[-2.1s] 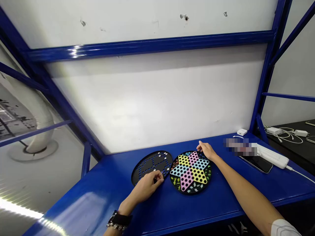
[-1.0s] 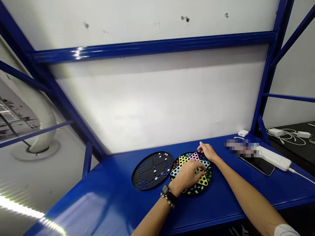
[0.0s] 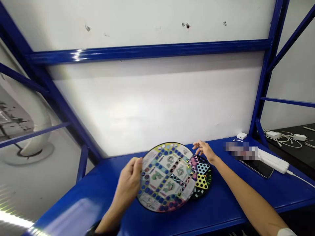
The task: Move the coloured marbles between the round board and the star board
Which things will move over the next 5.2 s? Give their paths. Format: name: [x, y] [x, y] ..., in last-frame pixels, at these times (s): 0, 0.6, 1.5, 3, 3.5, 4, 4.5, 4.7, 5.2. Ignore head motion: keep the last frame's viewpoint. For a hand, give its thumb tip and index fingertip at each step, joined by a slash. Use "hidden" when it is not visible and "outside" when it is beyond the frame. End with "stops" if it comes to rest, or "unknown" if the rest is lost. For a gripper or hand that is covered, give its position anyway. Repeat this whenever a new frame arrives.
round black game board lid with printed top: [166, 177] [191, 175] [191, 176] [151, 157] [150, 171] stops
left hand: [143, 160]/[142, 171] [178, 154]/[177, 161] [178, 161]/[179, 163] [142, 173]/[128, 181] [164, 173]/[166, 174] [176, 169]/[177, 169] [177, 165]/[177, 167] [177, 166]/[176, 169] [177, 165]/[176, 173]
right hand: [199, 140]/[193, 145] [195, 157]/[196, 156] [195, 158]/[195, 155] [202, 141]/[199, 149] [201, 141]/[198, 149] [199, 143]/[198, 151] [199, 144]/[198, 152] [199, 145]/[198, 152] [198, 147]/[199, 154]

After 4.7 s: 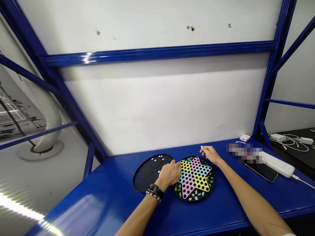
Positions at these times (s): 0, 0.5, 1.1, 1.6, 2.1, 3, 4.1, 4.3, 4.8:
left hand: [179, 166]/[178, 169] [179, 165]/[178, 173] [170, 162]/[169, 170] [171, 160]/[174, 161] [179, 168]/[178, 174] [169, 159]/[168, 167] [166, 160]/[172, 158] [167, 160]/[174, 159] [182, 158]/[184, 155]

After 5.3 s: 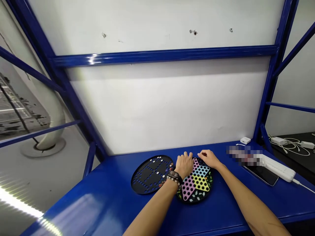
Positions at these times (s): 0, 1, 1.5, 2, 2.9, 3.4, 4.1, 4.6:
left hand: [194, 160]/[191, 157] [194, 160]/[192, 162] [193, 161]/[192, 163] [192, 158]/[191, 162] [192, 158]/[190, 164] [168, 159]/[165, 168] [158, 178]/[157, 186] [166, 164]/[168, 165]

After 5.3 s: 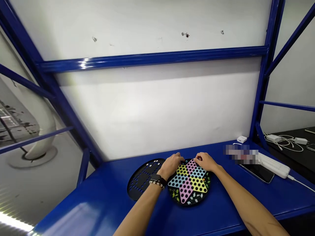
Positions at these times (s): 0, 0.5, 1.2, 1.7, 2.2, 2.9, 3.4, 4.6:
bunch of blue marbles: hidden hidden [186, 160] [176, 156] [161, 177] stops
left hand: [180, 161]/[185, 162] [187, 162]/[186, 163] [187, 162]/[188, 160] [178, 158]/[178, 157] [164, 174]/[162, 179] [161, 176]/[161, 175] [180, 192]/[180, 192] [179, 191]/[179, 191]
right hand: [195, 158]/[198, 162] [195, 159]/[197, 162] [190, 160]/[190, 159] [189, 161]/[190, 160] [180, 163]/[181, 163] [178, 162]/[177, 160] [201, 149]/[201, 151] [198, 154]/[198, 156]

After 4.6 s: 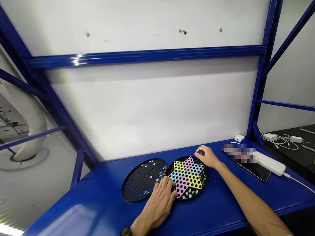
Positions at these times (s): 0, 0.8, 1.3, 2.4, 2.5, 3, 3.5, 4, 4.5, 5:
bunch of yellow marbles: hidden hidden hidden hidden hidden hidden [173, 185] [148, 187] [148, 189] [148, 190]
left hand: [176, 191]/[176, 191] [176, 187]/[176, 191] [179, 185]/[176, 192] [173, 191]/[174, 190] [175, 191]/[176, 192] [175, 195]/[176, 197] [171, 190]/[173, 193] [147, 183]/[146, 185] [170, 189]/[171, 187] [148, 179]/[148, 181]
right hand: [196, 153]/[196, 155] [195, 155]/[196, 159] [195, 156]/[196, 160] stops

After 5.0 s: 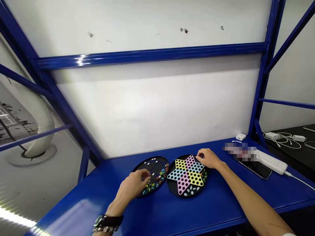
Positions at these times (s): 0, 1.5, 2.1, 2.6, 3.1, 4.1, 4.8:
bunch of white marbles: [191, 190] hidden [189, 167] [201, 157] [198, 161] [198, 161] [197, 163]
left hand: [150, 176]/[151, 178] [198, 192]/[196, 194] [189, 162]/[192, 159] [188, 191]/[193, 199] [189, 189]/[190, 200] [193, 178]/[196, 179] [192, 177]/[194, 176]
right hand: [197, 157]/[199, 160] [198, 157]/[199, 161] [187, 152]/[185, 164] [197, 145]/[201, 153] [192, 150]/[197, 158] [195, 148]/[195, 158] [192, 151]/[192, 160]

